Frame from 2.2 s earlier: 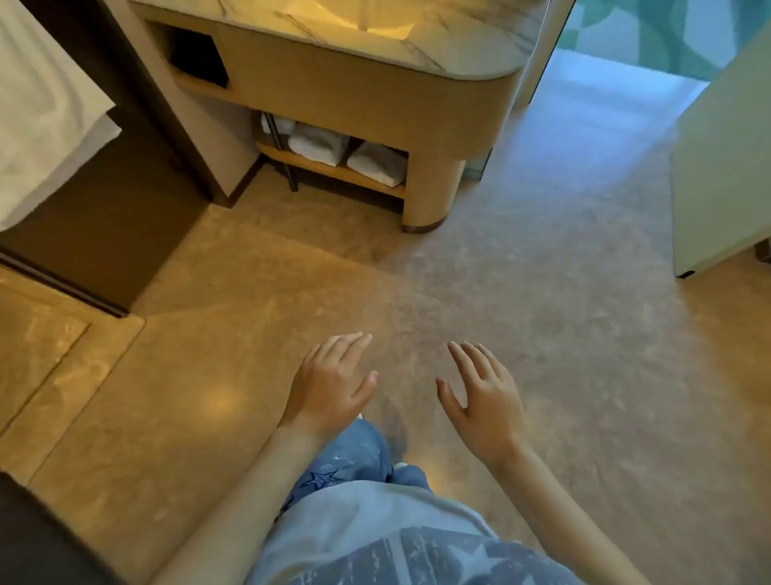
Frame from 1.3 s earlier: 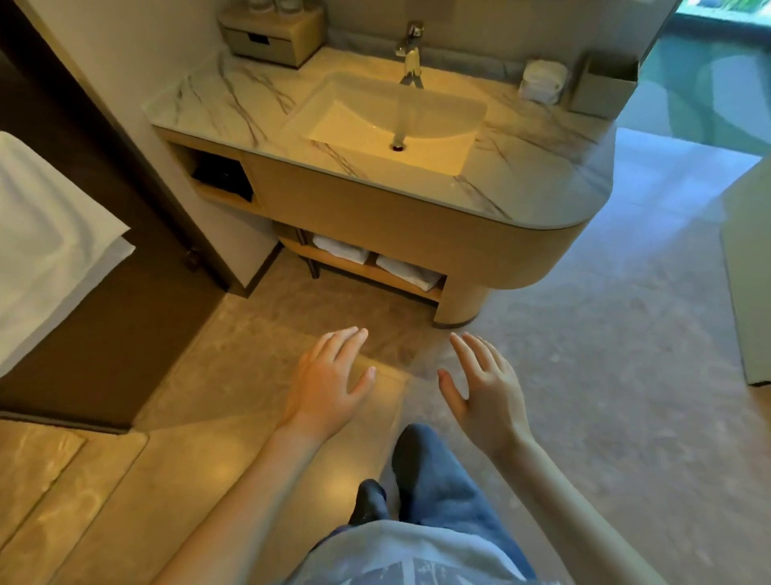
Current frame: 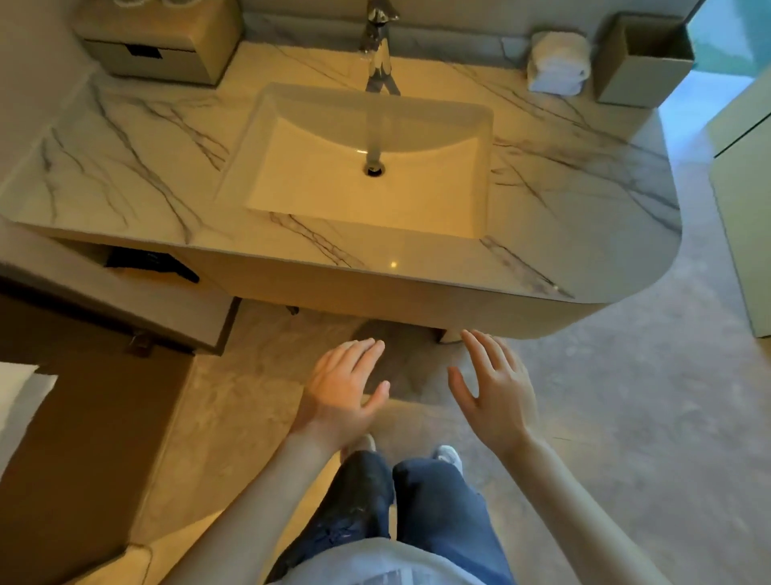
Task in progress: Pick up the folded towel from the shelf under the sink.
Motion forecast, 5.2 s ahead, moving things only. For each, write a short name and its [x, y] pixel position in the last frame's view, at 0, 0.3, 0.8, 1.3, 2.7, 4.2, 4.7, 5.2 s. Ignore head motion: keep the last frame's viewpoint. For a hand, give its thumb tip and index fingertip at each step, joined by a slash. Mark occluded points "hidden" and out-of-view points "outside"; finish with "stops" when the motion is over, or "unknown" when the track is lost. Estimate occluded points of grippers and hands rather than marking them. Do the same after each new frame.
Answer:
white towel: [408, 308] [408, 308] [408, 308] [408, 308] [407, 295] [395, 342] [373, 379] [355, 412]
left hand: [383, 381]/[380, 346] [366, 373]/[366, 339] [376, 364]/[375, 345] [378, 378]/[378, 363] [391, 290]/[389, 278] [374, 336]/[375, 327] [340, 380]/[341, 368] [290, 408]/[293, 384]
right hand: [453, 365]/[466, 336] [418, 364]/[433, 338] [409, 365]/[418, 350] [399, 373]/[408, 360] [418, 301]/[426, 289] [411, 348]/[420, 333] [398, 395]/[410, 369] [406, 442]/[426, 377]

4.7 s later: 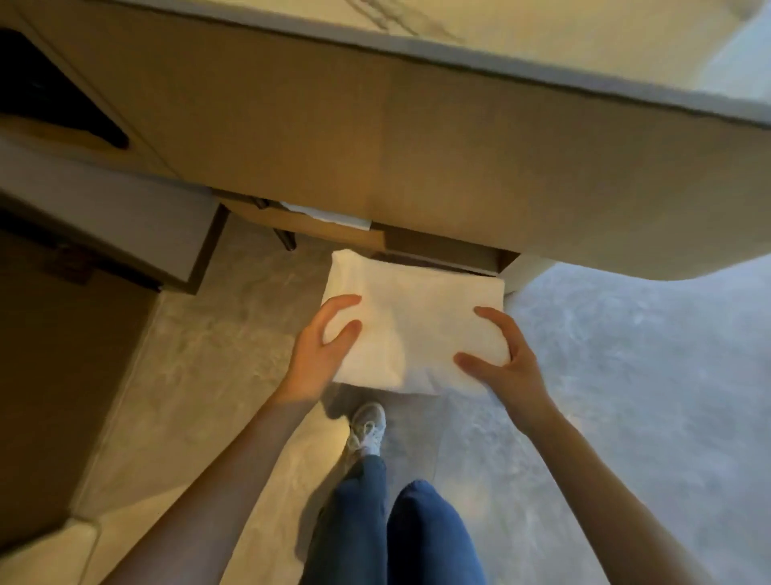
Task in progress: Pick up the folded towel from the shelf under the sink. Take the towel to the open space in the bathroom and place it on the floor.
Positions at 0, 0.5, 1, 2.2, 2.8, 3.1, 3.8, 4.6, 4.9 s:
left hand: [357, 323]/[361, 304] [181, 349]/[210, 227] unknown

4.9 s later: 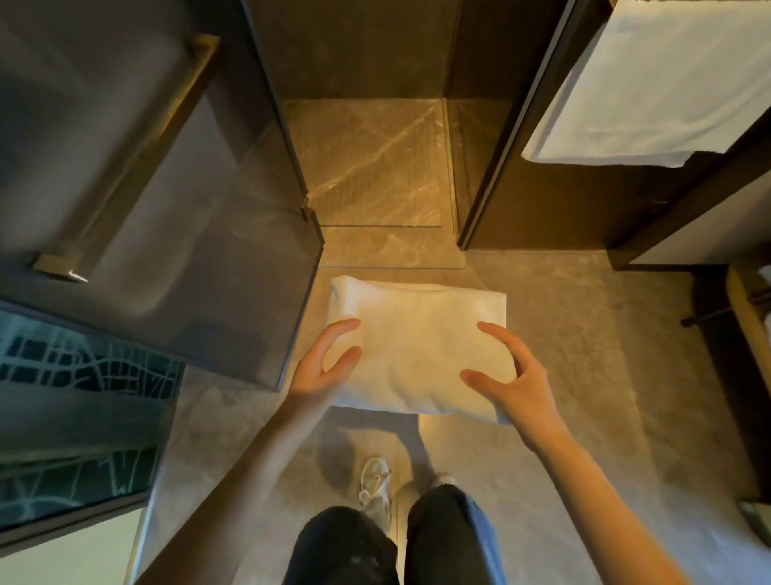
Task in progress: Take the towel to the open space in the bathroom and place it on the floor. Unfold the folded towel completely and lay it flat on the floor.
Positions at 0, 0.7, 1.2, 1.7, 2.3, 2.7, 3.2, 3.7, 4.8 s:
white towel: [417, 349] [413, 345] [410, 352] [409, 349] [409, 351] [409, 351] [410, 351] [409, 353] [409, 379]
left hand: [358, 348]/[362, 326] [390, 346]/[390, 332] [391, 356]/[390, 344] [390, 353]/[387, 340] [401, 357]/[398, 341] [400, 357]/[398, 341] [389, 335]/[386, 323] [391, 336]/[390, 331] [392, 410]/[394, 400]
right hand: [462, 371]/[480, 325] [433, 353]/[439, 332] [425, 358]/[430, 341] [425, 358]/[430, 341] [414, 356]/[416, 339] [414, 357]/[417, 341] [419, 336]/[421, 320] [421, 337]/[422, 334] [427, 407]/[425, 401]

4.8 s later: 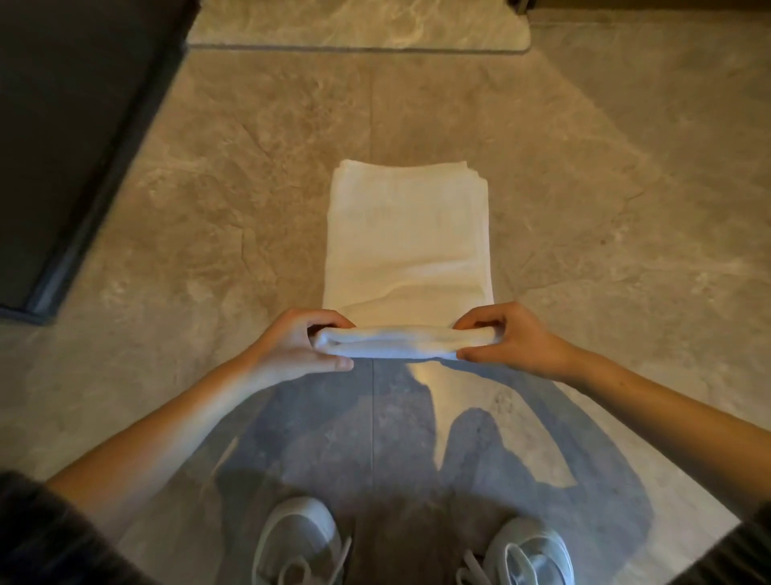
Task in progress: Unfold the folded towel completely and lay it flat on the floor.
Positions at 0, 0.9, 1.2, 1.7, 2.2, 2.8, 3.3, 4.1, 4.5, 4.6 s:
left hand: [356, 362]/[361, 335] [389, 363]/[376, 310] [386, 372]/[375, 319] [447, 228]/[462, 219] [454, 217]/[485, 212] [447, 220]/[448, 208] [447, 194]/[455, 158] [442, 200]/[447, 178] [433, 193]/[438, 184] [430, 193]/[437, 186]
right hand: [460, 353]/[455, 338] [412, 356]/[415, 305] [410, 360]/[414, 308] [468, 261]/[488, 230] [460, 262]/[477, 233] [459, 274]/[464, 262] [460, 273]/[476, 257] [455, 278]/[472, 227] [460, 263]/[482, 220] [463, 247]/[485, 207]

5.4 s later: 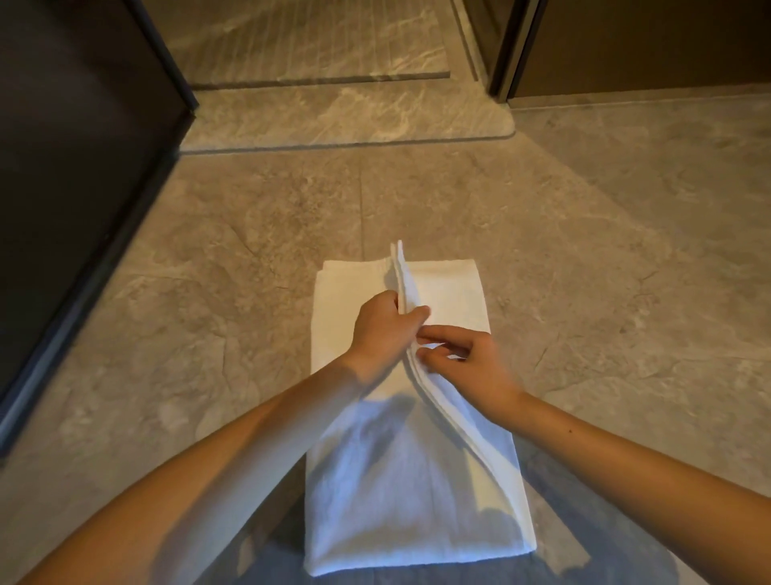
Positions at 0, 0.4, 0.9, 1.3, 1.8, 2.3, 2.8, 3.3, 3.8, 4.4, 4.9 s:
white towel: [412, 408] [409, 411] [370, 414] [371, 414] [393, 405] [367, 402] [365, 392] stops
left hand: [427, 308]/[413, 322] [346, 317]/[348, 312] [244, 331]/[228, 298] [252, 353]/[249, 336] [259, 344]/[252, 316] [223, 331]/[215, 307] [212, 339]/[201, 317] [215, 340]/[198, 318] [246, 320]/[231, 286] [360, 445]/[351, 399] [272, 471]/[256, 422]
right hand: [424, 349]/[416, 330] [449, 354]/[447, 313] [417, 381]/[402, 343] [383, 395]/[376, 354] [417, 379]/[407, 339] [350, 376]/[344, 337] [361, 384]/[352, 344] [361, 385]/[351, 343] [356, 378]/[347, 339] [363, 426]/[361, 381] [436, 430]/[436, 381]

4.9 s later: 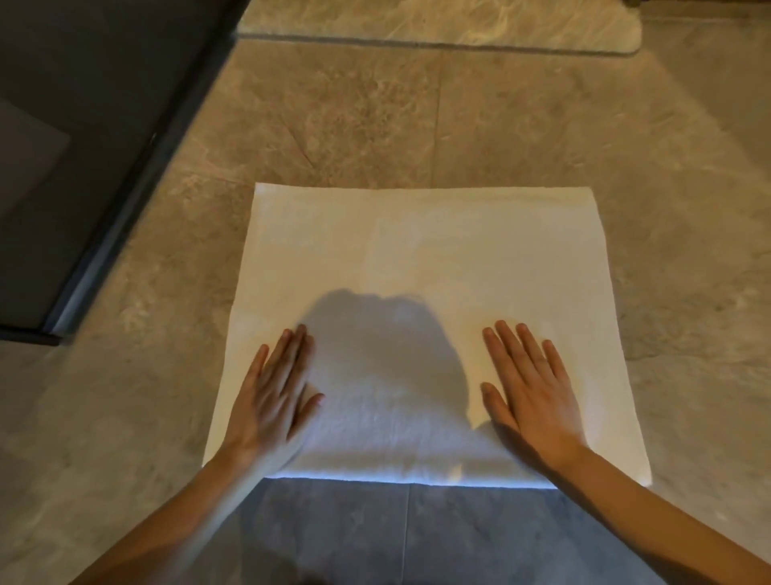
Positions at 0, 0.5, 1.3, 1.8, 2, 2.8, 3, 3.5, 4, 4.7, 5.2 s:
white towel: [424, 328] [424, 328] [422, 320] [410, 295] [414, 296] [348, 273] [347, 271] [340, 276] [341, 281] [340, 295] [353, 295]
left hand: [320, 390]/[306, 341] [347, 423]/[339, 370] [375, 283]/[389, 246] [362, 282]/[355, 238] [347, 279]/[361, 238] [268, 287]/[263, 243] [224, 286]/[185, 261] [201, 286]/[188, 283] [289, 269]/[291, 241] [357, 241]/[358, 202] [389, 253]/[382, 213]
right hand: [488, 379]/[495, 331] [501, 412]/[503, 361] [432, 346]/[434, 296] [441, 281]/[421, 237] [412, 325]/[431, 273] [348, 306]/[346, 251] [345, 302]/[349, 254] [347, 304]/[348, 252] [262, 208]/[284, 190] [483, 190]/[476, 202] [547, 226]/[538, 235]

